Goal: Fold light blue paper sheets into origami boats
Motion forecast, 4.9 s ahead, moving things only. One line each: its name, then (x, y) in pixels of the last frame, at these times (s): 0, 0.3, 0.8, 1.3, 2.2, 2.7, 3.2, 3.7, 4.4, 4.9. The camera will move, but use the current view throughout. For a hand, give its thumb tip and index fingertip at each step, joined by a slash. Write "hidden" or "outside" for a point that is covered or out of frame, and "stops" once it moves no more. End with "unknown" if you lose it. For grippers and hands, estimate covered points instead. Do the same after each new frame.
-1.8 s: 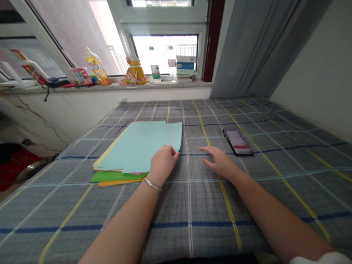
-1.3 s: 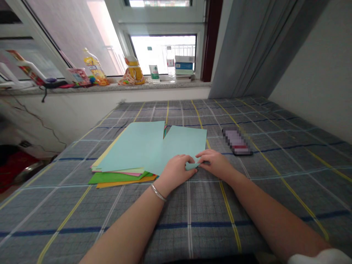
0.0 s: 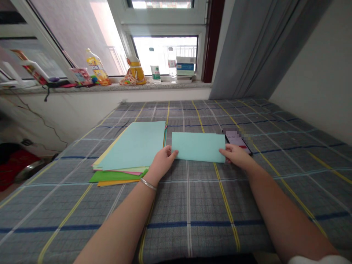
light blue paper sheet: (199, 147) (199, 153) (200, 154) (200, 154) (198, 153) (197, 156) (197, 158) stops
left hand: (177, 151)/(174, 155) (178, 154)/(169, 141) (178, 155)/(181, 152) (182, 156)/(180, 149) (181, 153)/(171, 139) (179, 149)/(178, 148) (174, 146)/(170, 140) (175, 145)/(172, 141) stops
right hand: (219, 150)/(220, 154) (219, 151)/(224, 156) (218, 152)/(222, 156) (215, 150)/(222, 142) (215, 149)/(215, 144) (214, 148)/(213, 147) (215, 146)/(216, 147) (219, 145)/(218, 137) (220, 144)/(218, 139) (219, 144)/(218, 141)

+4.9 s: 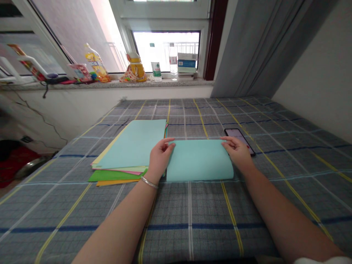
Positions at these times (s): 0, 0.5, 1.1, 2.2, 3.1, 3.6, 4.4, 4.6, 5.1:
left hand: (175, 145)/(174, 140) (176, 145)/(177, 143) (175, 145)/(175, 143) (179, 147)/(182, 147) (196, 157)/(186, 145) (196, 158)/(186, 145) (201, 161)/(198, 149) (207, 166)/(199, 149) (210, 165)/(200, 150)
right hand: (222, 144)/(220, 140) (217, 145)/(216, 143) (213, 143)/(211, 141) stops

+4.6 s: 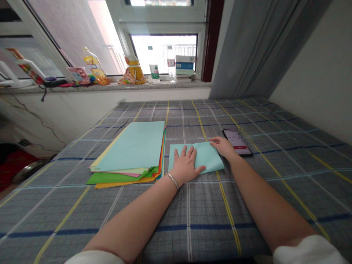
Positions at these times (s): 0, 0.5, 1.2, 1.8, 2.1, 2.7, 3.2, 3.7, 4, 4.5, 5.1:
light blue paper sheet: (199, 157) (200, 157) (196, 157) (197, 156) (196, 157) (194, 157) (192, 153) (191, 151) (191, 151) stops
left hand: (205, 166)/(197, 150) (208, 166)/(199, 151) (220, 170)/(206, 148) (209, 170)/(198, 152) unknown
right hand: (211, 144)/(209, 141) (211, 144)/(209, 141) (210, 144)/(209, 141) (210, 144)/(209, 141) (211, 144)/(209, 141) (201, 178)/(198, 170) (201, 164)/(200, 166) (201, 162)/(201, 165) (209, 159)/(206, 160) (216, 155)/(214, 156) (205, 157)/(204, 152)

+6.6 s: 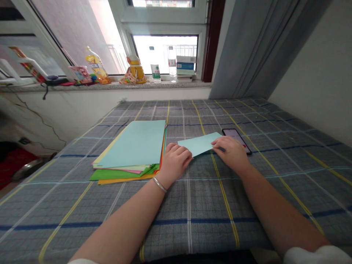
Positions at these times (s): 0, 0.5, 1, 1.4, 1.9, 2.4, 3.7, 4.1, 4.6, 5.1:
light blue paper sheet: (200, 144) (207, 140) (199, 152) (199, 153) (201, 155) (201, 154) (198, 154) (197, 155) (197, 159) (204, 142)
left hand: (192, 157)/(190, 159) (190, 156)/(185, 159) (182, 150)/(183, 146) (183, 157)/(184, 151) (185, 159)/(183, 149) (180, 151)/(184, 144) (195, 158)/(193, 159) (191, 155)/(187, 157) (192, 156)/(186, 158) (179, 144)/(186, 148)
right hand: (214, 147)/(214, 150) (222, 143)/(224, 145) (208, 167)/(208, 168) (211, 158)/(212, 150) (217, 150)/(219, 143) (215, 145)/(216, 138) (201, 151)/(204, 138) (204, 148)/(207, 135) (205, 148)/(205, 147) (219, 138)/(216, 141)

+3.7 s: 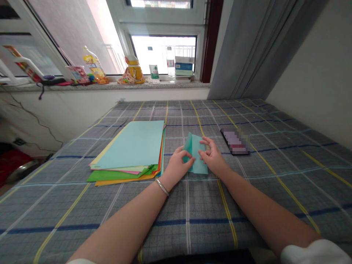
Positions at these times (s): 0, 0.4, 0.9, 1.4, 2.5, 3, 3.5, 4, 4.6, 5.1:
light blue paper sheet: (196, 154) (196, 156) (196, 160) (203, 143) (195, 148) (194, 152) (194, 155) (194, 156) stops
left hand: (194, 159)/(192, 160) (189, 156)/(185, 158) (191, 157)/(185, 159) (178, 145)/(184, 148) (182, 147)/(182, 144) (181, 147)/(179, 143) (180, 146)/(177, 144) (178, 145)/(176, 142) (180, 146)/(178, 142) (181, 147)/(180, 147)
right hand: (199, 151)/(202, 138) (203, 149)/(206, 136) (204, 148)/(204, 148) (217, 138)/(215, 141) (206, 145)/(209, 145) (207, 146)/(211, 142) (207, 145)/(209, 141) (206, 148)/(207, 141) (207, 147)/(206, 143) (206, 147)/(205, 145)

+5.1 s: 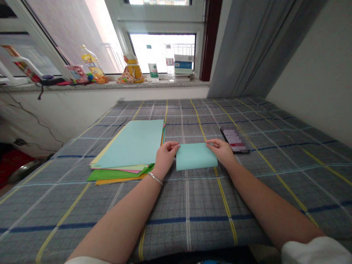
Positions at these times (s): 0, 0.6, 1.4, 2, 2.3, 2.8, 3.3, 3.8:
light blue paper sheet: (196, 156) (195, 158) (202, 146) (194, 153) (194, 154) (192, 150) (193, 154) (193, 156)
left hand: (181, 146)/(179, 146) (186, 148)/(188, 147) (187, 149)/(187, 150) (190, 152)/(191, 151) (191, 153)/(192, 153) (177, 142)/(177, 143) (177, 145)/(178, 143) (177, 146)/(178, 144)
right hand: (206, 146)/(205, 143) (197, 148)/(195, 147) (211, 139)/(210, 139) (198, 151)/(198, 152) (197, 151)/(197, 152) (207, 143)/(204, 142) (208, 144)/(205, 142) (205, 147)/(203, 145)

